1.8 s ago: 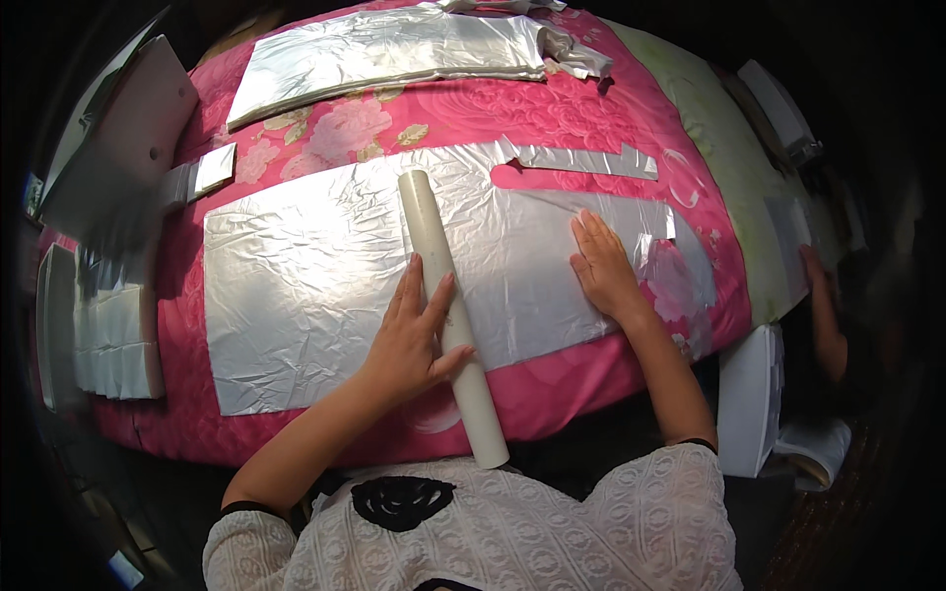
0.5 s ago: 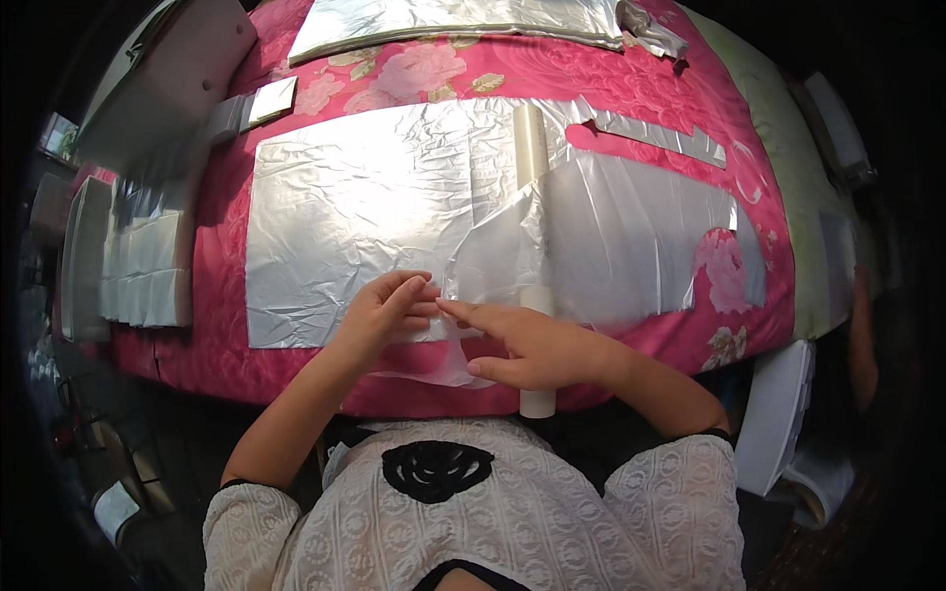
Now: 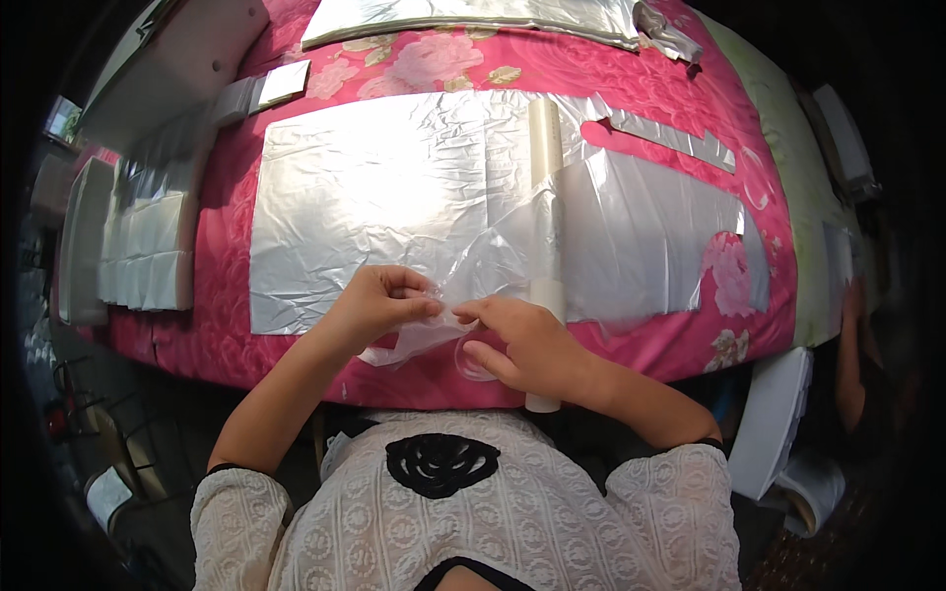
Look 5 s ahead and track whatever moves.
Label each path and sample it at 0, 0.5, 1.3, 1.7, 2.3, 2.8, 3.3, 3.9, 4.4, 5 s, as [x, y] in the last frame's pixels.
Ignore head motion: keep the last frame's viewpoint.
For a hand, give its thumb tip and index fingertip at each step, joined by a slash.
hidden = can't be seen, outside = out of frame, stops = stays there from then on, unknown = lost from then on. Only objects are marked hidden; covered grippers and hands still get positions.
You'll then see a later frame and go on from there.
white plastic tube: [547, 251] [547, 251] [539, 251] [583, 250] [583, 249] [582, 248] [582, 248] [582, 248] [587, 254] [441, 253]
translucent plastic bag: [458, 244] [486, 251] [479, 230] [433, 220] [445, 217] [452, 207] [452, 203] [438, 196] [413, 208] [366, 212]
left hand: [438, 306]/[433, 295] [470, 290]/[464, 283] [420, 262]/[415, 270] [300, 236]/[295, 232] [555, 268]/[551, 208] [548, 273]/[549, 210] [552, 275]/[550, 211] [561, 272]/[553, 212] [407, 284]/[400, 228] [392, 328]/[381, 269]
right hand: [471, 353]/[462, 310] [574, 288]/[577, 279] [520, 384]/[552, 370] [579, 376]/[601, 367] [573, 375]/[600, 368] [565, 107]/[553, 121] [772, 136]/[755, 123] [326, 260]/[312, 179] [569, 210]/[567, 168] [509, 167]/[496, 125]

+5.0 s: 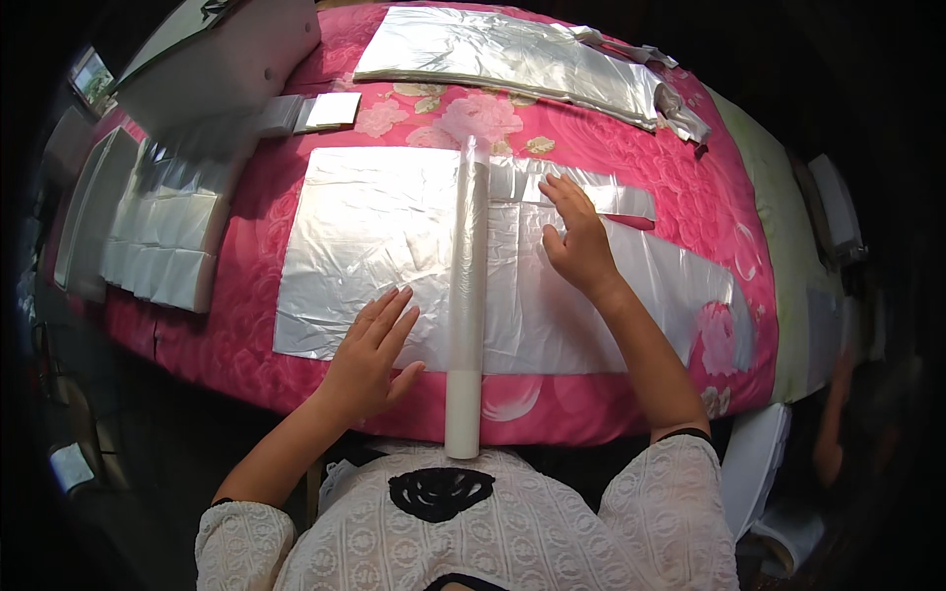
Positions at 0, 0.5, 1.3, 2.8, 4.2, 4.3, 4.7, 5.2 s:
white plastic tube: [467, 303] [353, 294] [298, 267] [355, 269] [395, 450] [423, 435] [442, 328] [445, 313]
translucent plastic bag: [399, 254] [354, 243] [303, 223] [364, 233] [521, 260] [498, 276] [458, 278] [457, 274]
left hand: [416, 366]/[415, 310] [354, 415]/[328, 356] [337, 416]/[341, 384] [314, 365]/[360, 358] [316, 500]/[328, 477] [331, 479]/[339, 443] [426, 404]/[446, 358] [461, 457]/[468, 380]
right hand: [538, 233]/[532, 193] [340, 334]/[318, 282] [274, 273]/[286, 267] [332, 364]/[342, 342] [582, 172]/[582, 180] [552, 176]/[553, 182] [480, 188]/[484, 195] [463, 328]/[449, 288]

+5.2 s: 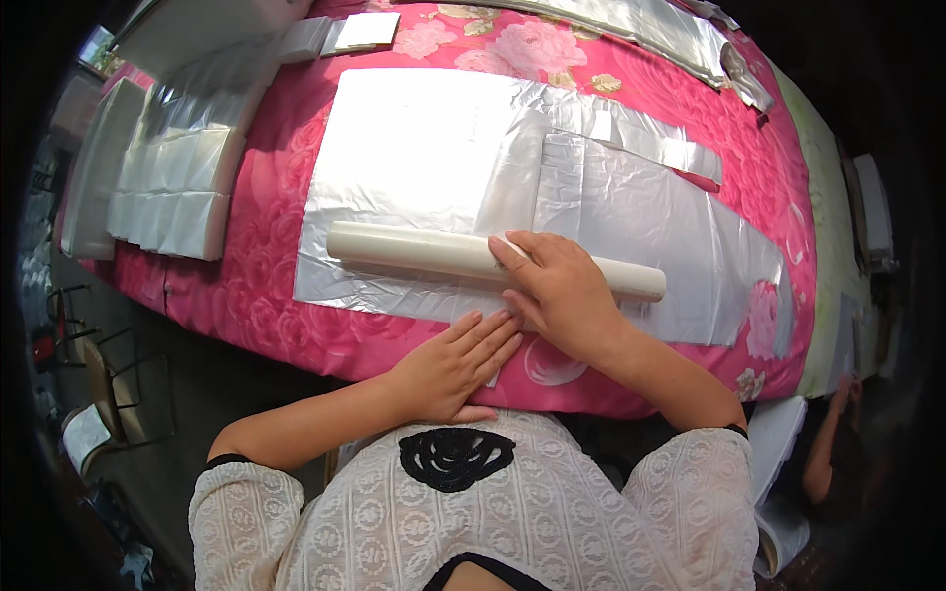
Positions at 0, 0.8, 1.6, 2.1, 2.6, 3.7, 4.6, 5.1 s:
white plastic tube: [498, 259] [502, 232] [520, 130] stops
translucent plastic bag: [510, 214] [499, 263] [498, 325] [493, 316] [506, 247] [502, 318] [509, 265] [495, 250]
left hand: [499, 419]/[515, 334] [493, 407]/[524, 348] [459, 402]/[488, 375] [467, 303]/[482, 257] [506, 326]/[500, 250] [468, 353]/[493, 314] [525, 293]/[500, 209] [504, 306]/[467, 223]
right hand: [517, 277]/[505, 231] [529, 244]/[503, 208] [530, 323]/[496, 298] [528, 290]/[519, 275] [517, 247]/[528, 256] [527, 307]/[506, 299] [521, 252]/[531, 273] [519, 271]/[523, 219]

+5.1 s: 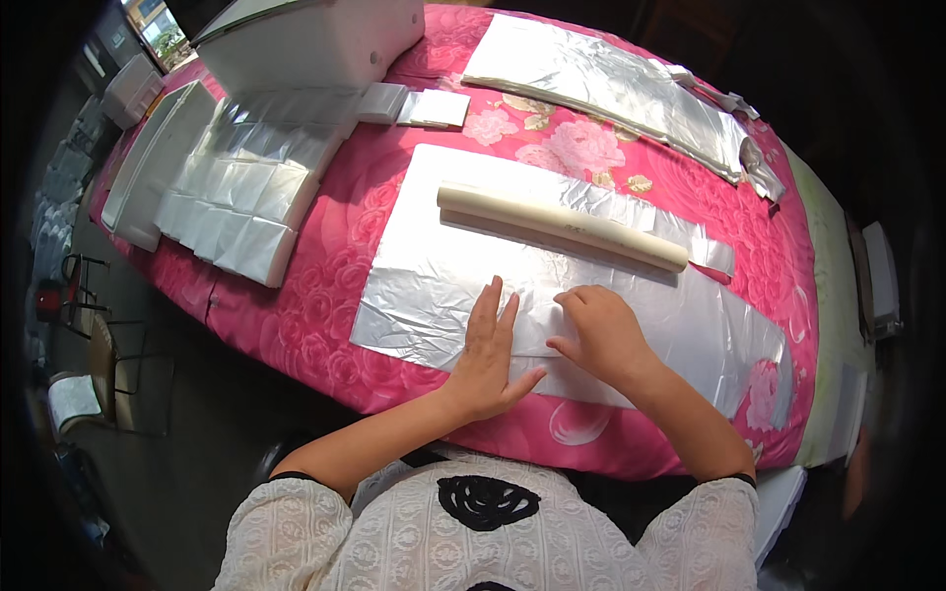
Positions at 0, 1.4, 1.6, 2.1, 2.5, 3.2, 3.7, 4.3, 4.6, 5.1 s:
white plastic tube: [565, 225] [565, 225] [565, 225] [583, 272] [600, 324] [655, 343] [662, 348] [677, 354] stops
translucent plastic bag: [538, 325] [462, 112] stops
translucent plastic bag: [540, 281] [540, 281] [540, 281] [540, 281] [575, 293] [601, 304] [590, 298] [623, 310] [594, 316] [603, 322]
left hand: [536, 374]/[514, 300] [391, 427]/[393, 395] [385, 420]/[389, 390] [491, 399]/[510, 362] [596, 392]/[605, 321] [631, 410]/[660, 351] [638, 409]/[667, 356] [672, 359]/[665, 351] [628, 365]/[619, 360] [619, 359]/[611, 349]
right hand: [551, 345]/[559, 302] [471, 116]/[488, 119] [479, 129]/[501, 119] [621, 347]/[633, 311] [627, 263]/[646, 237] [669, 361]/[683, 325] [778, 364]/[781, 358] [673, 402]/[677, 375] [644, 400]/[656, 378] [673, 388]/[681, 358]

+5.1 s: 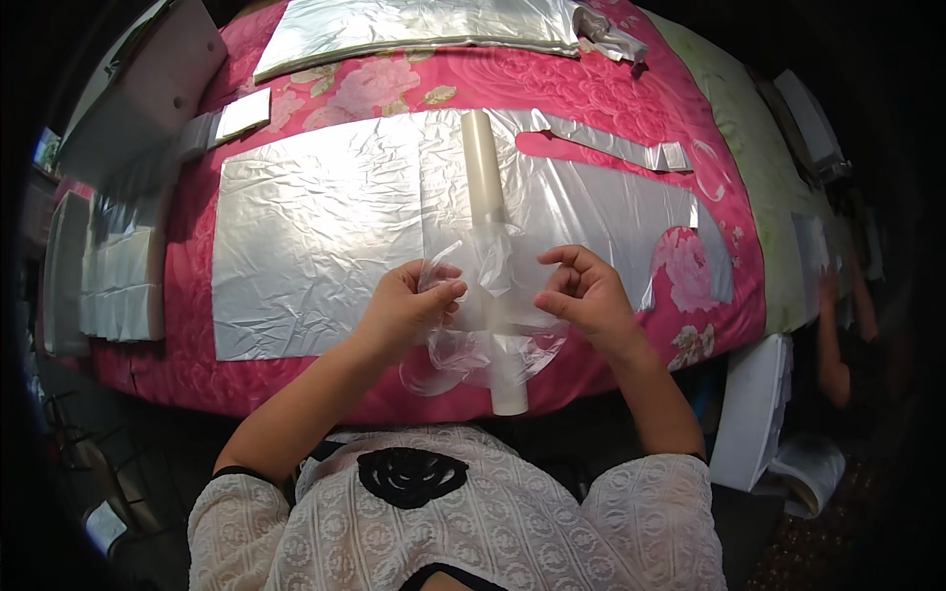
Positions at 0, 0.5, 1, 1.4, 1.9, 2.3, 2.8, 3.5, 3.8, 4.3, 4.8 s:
white plastic tube: [495, 259] [495, 259] [514, 257] [519, 258] [515, 259] [516, 258] [516, 258] [516, 258] [517, 259] [353, 271] [251, 293]
translucent plastic bag: [443, 251] [438, 243] [381, 243] [390, 242] [379, 239] [383, 235] [385, 230] [358, 235] [362, 234] [293, 248] [246, 238]
left hand: [461, 285]/[458, 276] [428, 292]/[433, 287] [265, 268]/[270, 262] [359, 243]/[380, 200] [497, 292]/[486, 232] unknown
right hand: [540, 297]/[544, 259] [665, 283]/[674, 275] [524, 395]/[547, 392] [525, 399]/[549, 394] [513, 289]/[537, 299] [543, 97]/[524, 105] [729, 75]/[719, 82] [310, 309]/[292, 220] [526, 277]/[526, 220] [322, 440]/[294, 403] [235, 327]/[218, 294]

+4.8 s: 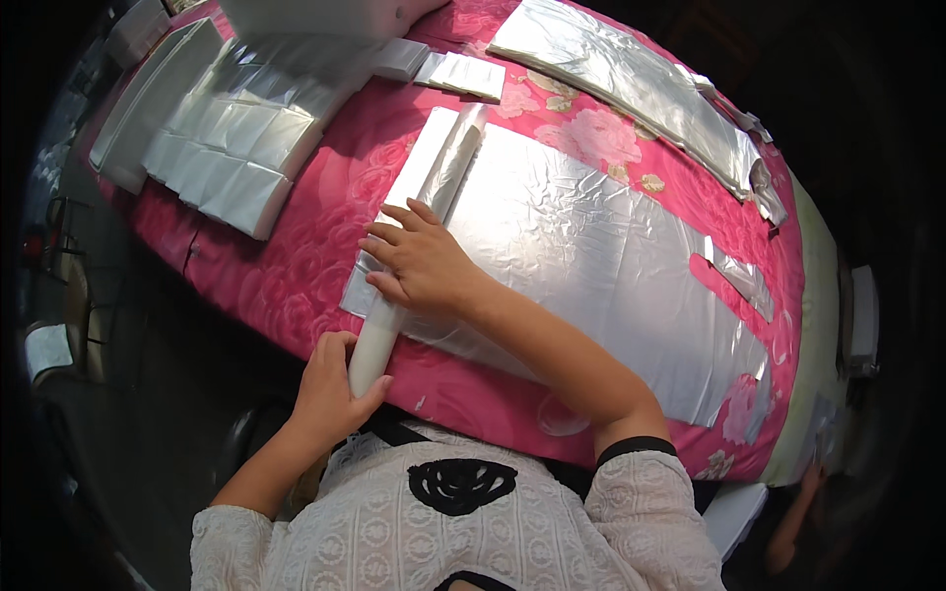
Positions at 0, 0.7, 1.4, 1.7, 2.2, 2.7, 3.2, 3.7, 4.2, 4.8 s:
white plastic tube: [408, 254] [446, 272] [453, 334] [439, 355] [429, 384] [488, 364] [537, 317] [628, 265] [543, 306] [577, 195]
translucent plastic bag: [435, 199] [464, 233] [489, 290] [484, 309] [575, 279] [548, 290] [555, 282] [531, 300] [521, 328] [526, 322]
left hand: [378, 380]/[357, 341] [407, 411]/[429, 389] [407, 390]/[417, 405] [395, 414]/[406, 430] [368, 448]/[377, 442] [433, 384]/[441, 339] [489, 439]/[523, 367] [498, 454]/[526, 385] [508, 455]/[530, 393] [467, 439]/[486, 418]
right hand: [375, 280]/[367, 234] [444, 221]/[449, 198] [529, 220]/[529, 211] [564, 219]/[559, 230] [654, 215]/[652, 225] [617, 208]/[616, 216] [613, 196]/[614, 191] [633, 297]/[642, 261] [562, 323]/[551, 285] [549, 348]/[526, 320]

